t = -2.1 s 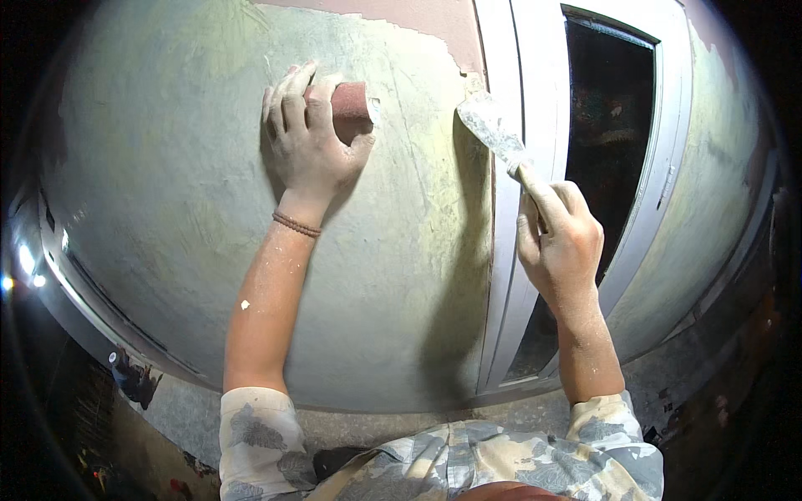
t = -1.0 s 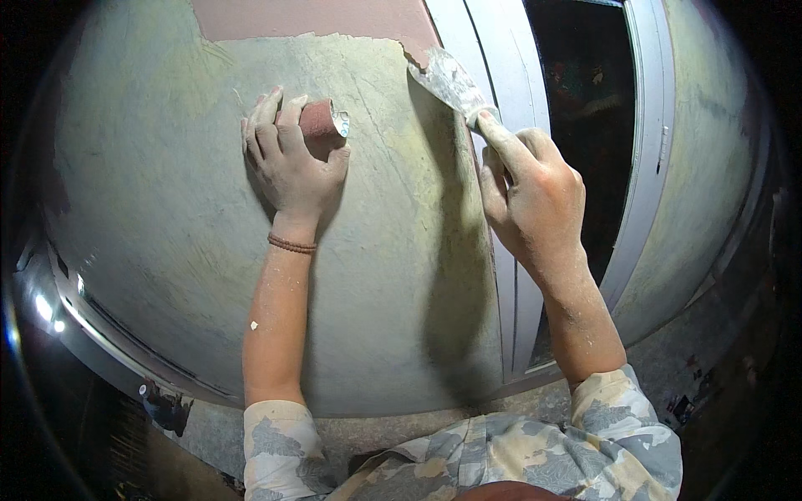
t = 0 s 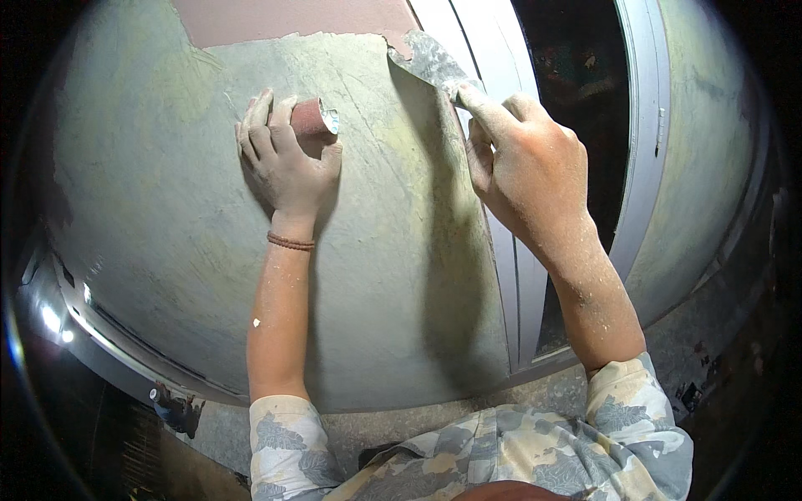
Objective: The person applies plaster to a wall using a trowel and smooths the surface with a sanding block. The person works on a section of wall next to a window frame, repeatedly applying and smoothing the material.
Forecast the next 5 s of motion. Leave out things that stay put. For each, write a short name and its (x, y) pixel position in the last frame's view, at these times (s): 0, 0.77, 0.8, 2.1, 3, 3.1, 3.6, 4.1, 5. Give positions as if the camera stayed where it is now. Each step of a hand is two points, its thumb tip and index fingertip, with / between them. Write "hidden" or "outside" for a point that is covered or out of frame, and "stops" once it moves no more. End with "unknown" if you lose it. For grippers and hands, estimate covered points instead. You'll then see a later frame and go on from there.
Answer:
metal putty knife: (449, 78) (458, 90) (464, 98) (437, 40) (397, 43) (392, 42) (548, 206) (569, 287) (449, 319)
reddish-brown sandpaper roll: (308, 119) (310, 123) (310, 123) (314, 121) (320, 118) (320, 119) (317, 116) (362, 79) (470, 349)
left hand: (326, 138)/(292, 94) (324, 143)/(293, 103) (323, 143)/(293, 103) (327, 138)/(296, 97) (333, 140)/(301, 98) (335, 138)/(301, 96) (335, 124)/(309, 89) (388, 98)/(347, 51) (447, 343)/(459, 336)
right hand: (493, 140)/(478, 106) (496, 136)/(479, 105) (497, 135)/(480, 103) (503, 86)/(475, 65) (445, 67)/(415, 49) (434, 66)/(402, 49) (570, 250)/(564, 223) (580, 322)/(582, 302) (464, 364)/(467, 349)

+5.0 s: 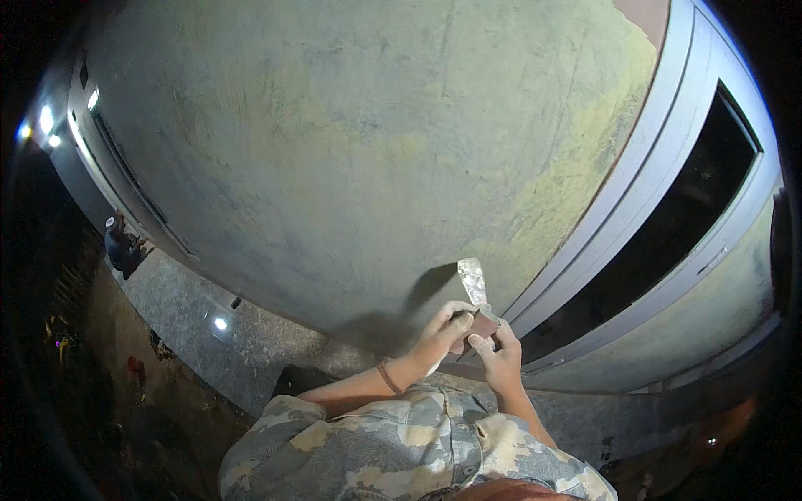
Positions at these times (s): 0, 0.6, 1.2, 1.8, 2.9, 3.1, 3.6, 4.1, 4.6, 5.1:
metal putty knife: (476, 291) (402, 250) (377, 165) stops
reddish-brown sandpaper roll: (480, 328) (538, 283) (579, 174) (577, 167) (571, 153) (613, 87) (595, 113) (575, 148) (594, 120) (594, 74)
left hand: (464, 313)/(473, 311) (405, 250)/(420, 262) (378, 159)/(397, 170) stops
right hand: (469, 340)/(476, 327) (532, 282)/(545, 272) (560, 189)/(581, 166) (559, 196)/(565, 170) (569, 160)/(577, 128) (591, 139)/(598, 106) (594, 135)/(601, 95) (579, 162)/(584, 122) (584, 157)/(589, 119) (577, 143)/(582, 100)

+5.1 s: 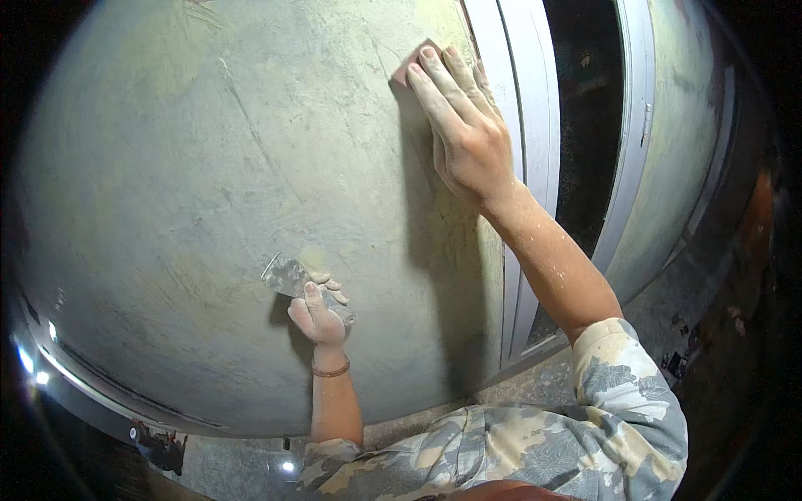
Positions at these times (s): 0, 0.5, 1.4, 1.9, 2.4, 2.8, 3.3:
metal putty knife: (301, 286) (302, 285) (300, 285) (300, 281) (304, 277) (430, 341) (430, 345)
reddish-brown sandpaper roll: (417, 68) (440, 55) (428, 49) (525, 276) (543, 363) (482, 349) (471, 361)
left hand: (304, 282)/(327, 276) (302, 283)/(328, 278) (299, 281)/(322, 274) (301, 280)/(326, 273) (309, 276)/(332, 272) (446, 338)/(451, 329) (445, 349)/(445, 342)
right hand: (447, 141)/(423, 101) (461, 110)/(439, 74) (462, 119)/(439, 85) (462, 108)/(437, 79) (542, 362)/(541, 346) (497, 332)/(479, 326) (484, 385)/(463, 346)

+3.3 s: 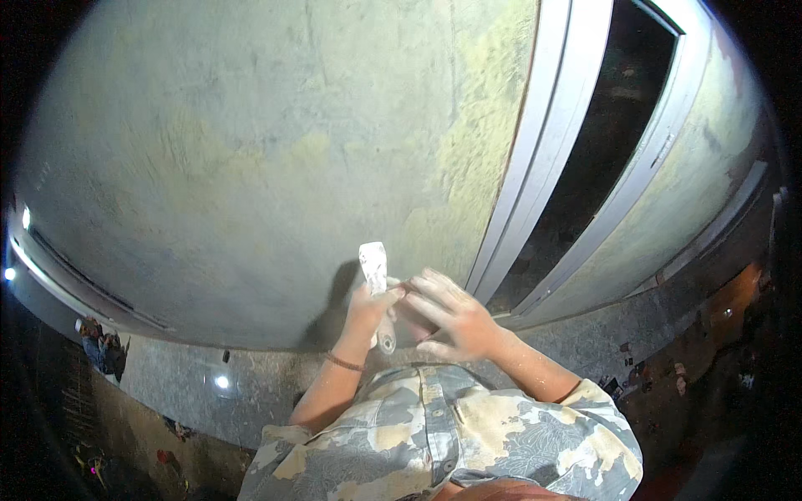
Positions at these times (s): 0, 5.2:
metal putty knife: (377, 286) (359, 259)
left hand: (391, 293)/(393, 287) (385, 251)/(388, 255)

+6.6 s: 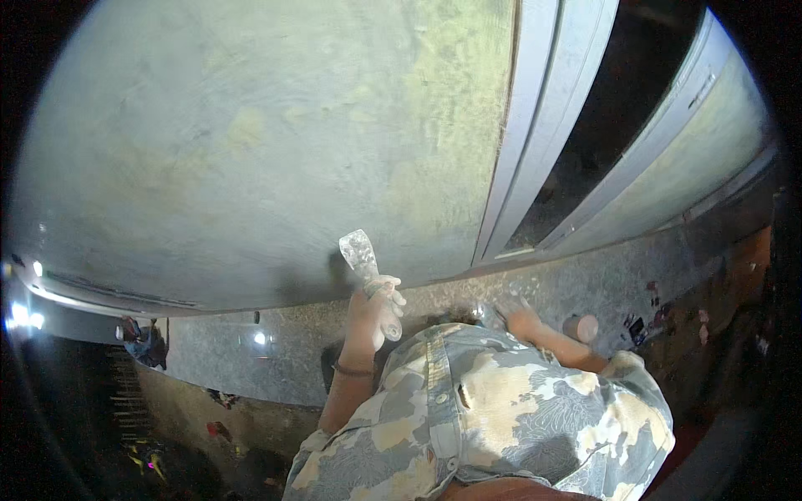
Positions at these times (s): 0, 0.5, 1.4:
metal putty knife: (367, 273) (402, 308) (448, 281)
reddish-brown sandpaper roll: hidden (525, 358) (555, 395)
left hand: (388, 285)/(394, 282) (409, 324)/(407, 317) (454, 297)/(447, 293)
right hand: (503, 321)/(500, 307) (524, 357)/(526, 359) (553, 397)/(553, 390)

